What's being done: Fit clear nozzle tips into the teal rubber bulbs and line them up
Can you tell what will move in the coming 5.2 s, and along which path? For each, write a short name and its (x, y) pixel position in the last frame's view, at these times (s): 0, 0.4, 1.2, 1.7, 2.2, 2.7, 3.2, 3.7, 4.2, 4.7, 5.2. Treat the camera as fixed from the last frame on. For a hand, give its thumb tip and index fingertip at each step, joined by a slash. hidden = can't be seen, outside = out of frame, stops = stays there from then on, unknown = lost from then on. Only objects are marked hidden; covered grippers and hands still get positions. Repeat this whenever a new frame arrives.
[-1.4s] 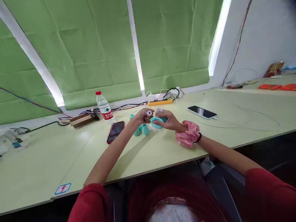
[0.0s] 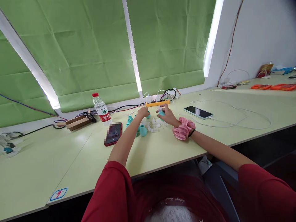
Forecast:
teal rubber bulb: (161, 113) (161, 115) (159, 119) (159, 118) (159, 118) (160, 117) (159, 118) (159, 119) (161, 117) (158, 123) (166, 111)
left hand: (149, 114)/(148, 112) (149, 110)/(150, 106) (153, 116)/(153, 119) (152, 115)/(152, 117) (153, 117)/(155, 117) (153, 116)/(155, 117) (149, 116)/(151, 118) (150, 112)/(150, 115) (149, 118)/(150, 118) (154, 112)/(149, 122) (149, 105)/(145, 115)
right hand: (159, 116)/(159, 107) (156, 118)/(155, 112) (155, 120)/(154, 117) (156, 120)/(154, 116) (156, 120)/(153, 117) (156, 119)/(155, 116) (156, 121)/(155, 117) (157, 121)/(154, 118) (157, 120)/(157, 118) (151, 124)/(153, 126) (162, 105)/(160, 111)

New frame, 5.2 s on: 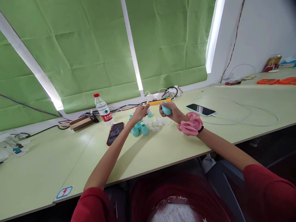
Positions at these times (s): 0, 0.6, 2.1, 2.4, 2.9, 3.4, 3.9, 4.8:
teal rubber bulb: (166, 110) (156, 110) (155, 114) stops
teal rubber bulb: (145, 129) (145, 129) (139, 130) (138, 127) (139, 127) (143, 131) (142, 126) hidden
left hand: (149, 104)/(146, 113) (145, 113)/(144, 113) (141, 127)/(137, 125) (141, 124)/(138, 123) (142, 125)/(141, 122) (145, 128)/(144, 124) (148, 131)/(149, 130) (153, 133)/(153, 133)
right hand: (162, 103)/(161, 109) (154, 109)/(157, 110) unknown

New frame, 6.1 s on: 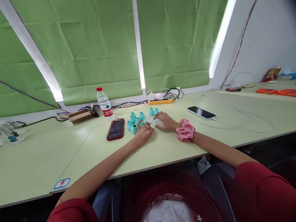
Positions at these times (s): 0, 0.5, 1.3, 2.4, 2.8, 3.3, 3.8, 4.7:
clear nozzle base: hidden (164, 125) (158, 131) (159, 130) stops
left hand: (150, 130)/(153, 132) (153, 130)/(154, 132) (155, 134)/(156, 132) (158, 131)/(158, 130) (157, 131)/(159, 127) (156, 129)/(159, 127) (155, 129)/(158, 126) (152, 130)/(158, 127)
right hand: (156, 125)/(154, 119) (165, 128)/(162, 125) (162, 134)/(157, 131) (160, 135)/(158, 129) (160, 134)/(156, 130) stops

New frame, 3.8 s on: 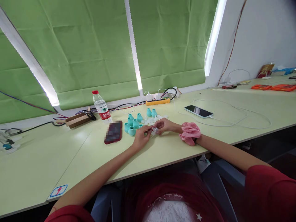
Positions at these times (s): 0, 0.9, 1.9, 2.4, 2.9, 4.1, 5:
left hand: (152, 131)/(155, 127) (149, 131)/(155, 128) (149, 132)/(156, 127) (149, 132)/(157, 127) (154, 132)/(154, 122) (156, 134)/(155, 131) (157, 135)/(155, 131)

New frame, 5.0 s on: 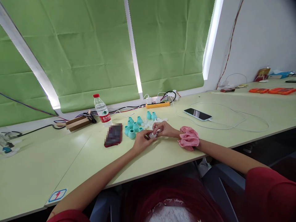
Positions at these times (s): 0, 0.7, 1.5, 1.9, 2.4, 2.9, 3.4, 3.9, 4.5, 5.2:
teal rubber bulb: (141, 129) (141, 129) (146, 138) (146, 143) (145, 144) (145, 140) (141, 138) (140, 138) (140, 139) (140, 136)
clear nozzle base: (153, 134) (154, 133) (156, 133) (153, 138) (151, 140) (150, 136) (146, 135) (147, 135) (147, 136) (145, 132)
left hand: (157, 138)/(155, 134) (155, 136)/(154, 131) (149, 141)/(148, 138) (153, 145)/(149, 143) (149, 145)/(148, 144) (151, 141)/(148, 137) (148, 138)/(145, 132) (148, 137)/(147, 132) (148, 138)/(147, 133) (147, 136)/(145, 129)
right hand: (157, 138)/(154, 135) (157, 137)/(154, 132) (158, 137)/(155, 132) (156, 141)/(152, 136) (154, 144)/(150, 141) (151, 130)/(150, 133) (152, 133)/(151, 131) (154, 136)/(150, 132) (154, 138)/(151, 136) (150, 132)/(147, 132)

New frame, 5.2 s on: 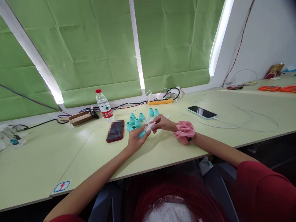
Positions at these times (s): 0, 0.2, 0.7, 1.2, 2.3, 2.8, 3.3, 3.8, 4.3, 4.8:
teal rubber bulb: (142, 133) (151, 126) (172, 114) stops
clear nozzle base: (148, 129) (154, 117) (172, 108) stops
clear nozzle tip: (150, 126) (155, 113) (173, 105) stops
clear nozzle base: hidden hidden hidden (152, 123) (156, 124) (160, 129) (159, 134) (158, 134) (156, 133) (156, 132)
left hand: (150, 133)/(148, 126) (148, 131)/(146, 120) (144, 131)/(146, 125) (148, 135)/(152, 130) (150, 131)/(154, 128) (150, 130)/(150, 132) (156, 133)/(157, 133) (155, 133)/(155, 131) stops
right hand: (152, 129)/(150, 129) (156, 111)/(156, 114) (170, 104)/(173, 104) (154, 127)/(151, 120) (159, 128)/(157, 126) (161, 132)/(158, 130) (163, 136)/(158, 133) (162, 137)/(156, 133) (160, 136)/(156, 133) (159, 134)/(156, 131)

